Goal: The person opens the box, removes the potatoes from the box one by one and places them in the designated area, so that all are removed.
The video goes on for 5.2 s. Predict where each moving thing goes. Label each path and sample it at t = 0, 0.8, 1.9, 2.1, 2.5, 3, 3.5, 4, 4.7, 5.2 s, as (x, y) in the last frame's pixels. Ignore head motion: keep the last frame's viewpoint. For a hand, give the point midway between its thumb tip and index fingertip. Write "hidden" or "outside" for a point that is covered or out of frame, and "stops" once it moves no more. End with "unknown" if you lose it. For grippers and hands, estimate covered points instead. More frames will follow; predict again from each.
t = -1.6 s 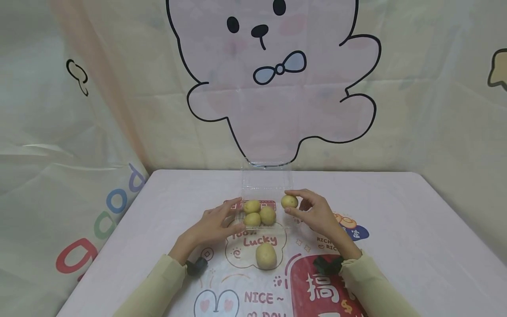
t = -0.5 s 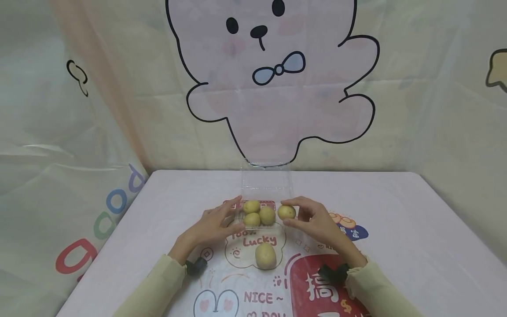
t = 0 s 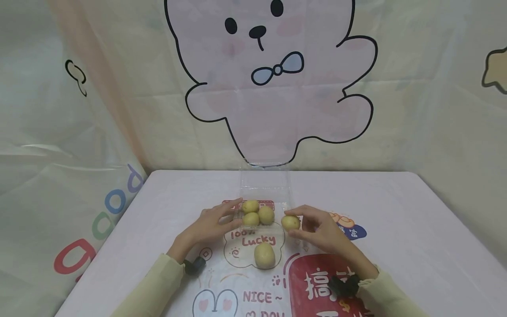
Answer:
small yellow potato: (291, 224) (290, 240) (287, 253) stops
right hand: (291, 226) (290, 242) (285, 256) (285, 255) (284, 255) (284, 256) (283, 256) (284, 255) (285, 255) (288, 247)

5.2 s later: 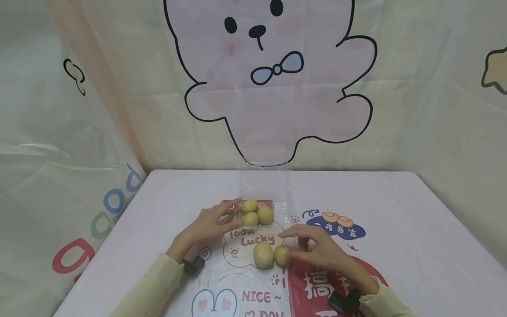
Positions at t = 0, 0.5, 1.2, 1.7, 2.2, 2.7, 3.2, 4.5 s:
right hand: (287, 247) (287, 231) (279, 213) (274, 211) (271, 211) (269, 212) (267, 213) (265, 215)

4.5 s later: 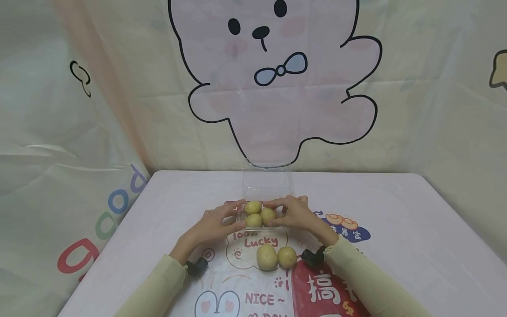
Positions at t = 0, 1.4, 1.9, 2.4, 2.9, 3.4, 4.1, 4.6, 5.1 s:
round yellow potato: (269, 217) (269, 217) (269, 215) (270, 214) (275, 215) (279, 217) stops
right hand: (268, 217) (269, 217) (269, 215) (271, 214) (277, 215) (282, 217) stops

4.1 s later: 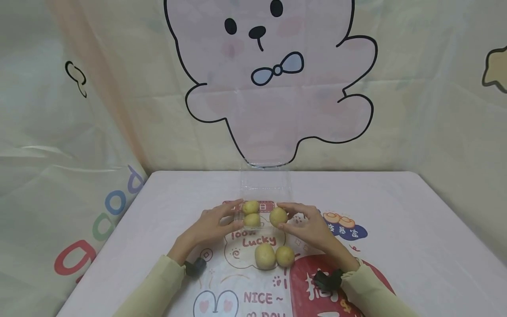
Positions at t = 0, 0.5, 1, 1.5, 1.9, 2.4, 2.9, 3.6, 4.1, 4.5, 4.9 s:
round yellow potato: (278, 217) (278, 217) (278, 217) (277, 220) (280, 224) (281, 231) (282, 236) (279, 245) (275, 250) (273, 254) (269, 261)
right hand: (281, 217) (281, 217) (281, 217) (281, 220) (284, 224) (284, 231) (285, 237) (281, 246) (279, 252) (276, 255) (273, 262)

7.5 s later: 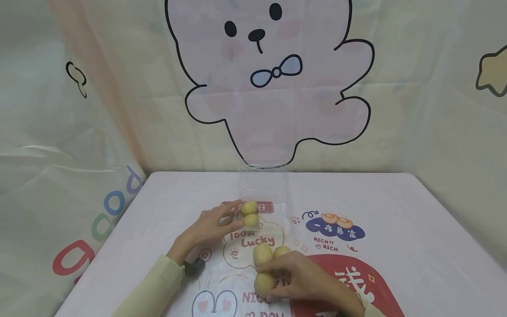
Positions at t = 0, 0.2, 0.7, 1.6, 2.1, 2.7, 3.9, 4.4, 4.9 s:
right hand: (262, 285) (262, 286) (263, 285) (265, 285) (266, 282) (267, 277) (273, 254) (276, 240) (277, 229)

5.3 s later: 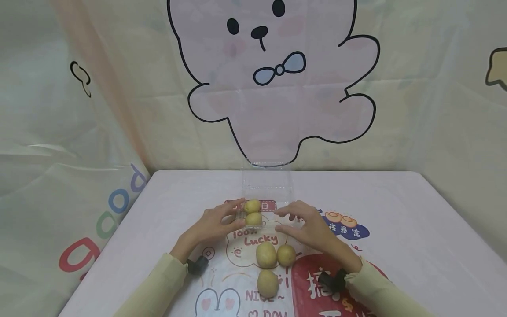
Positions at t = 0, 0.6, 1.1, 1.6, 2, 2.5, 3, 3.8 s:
right hand: (280, 222) (276, 219) (270, 215) (265, 214) (263, 213) stops

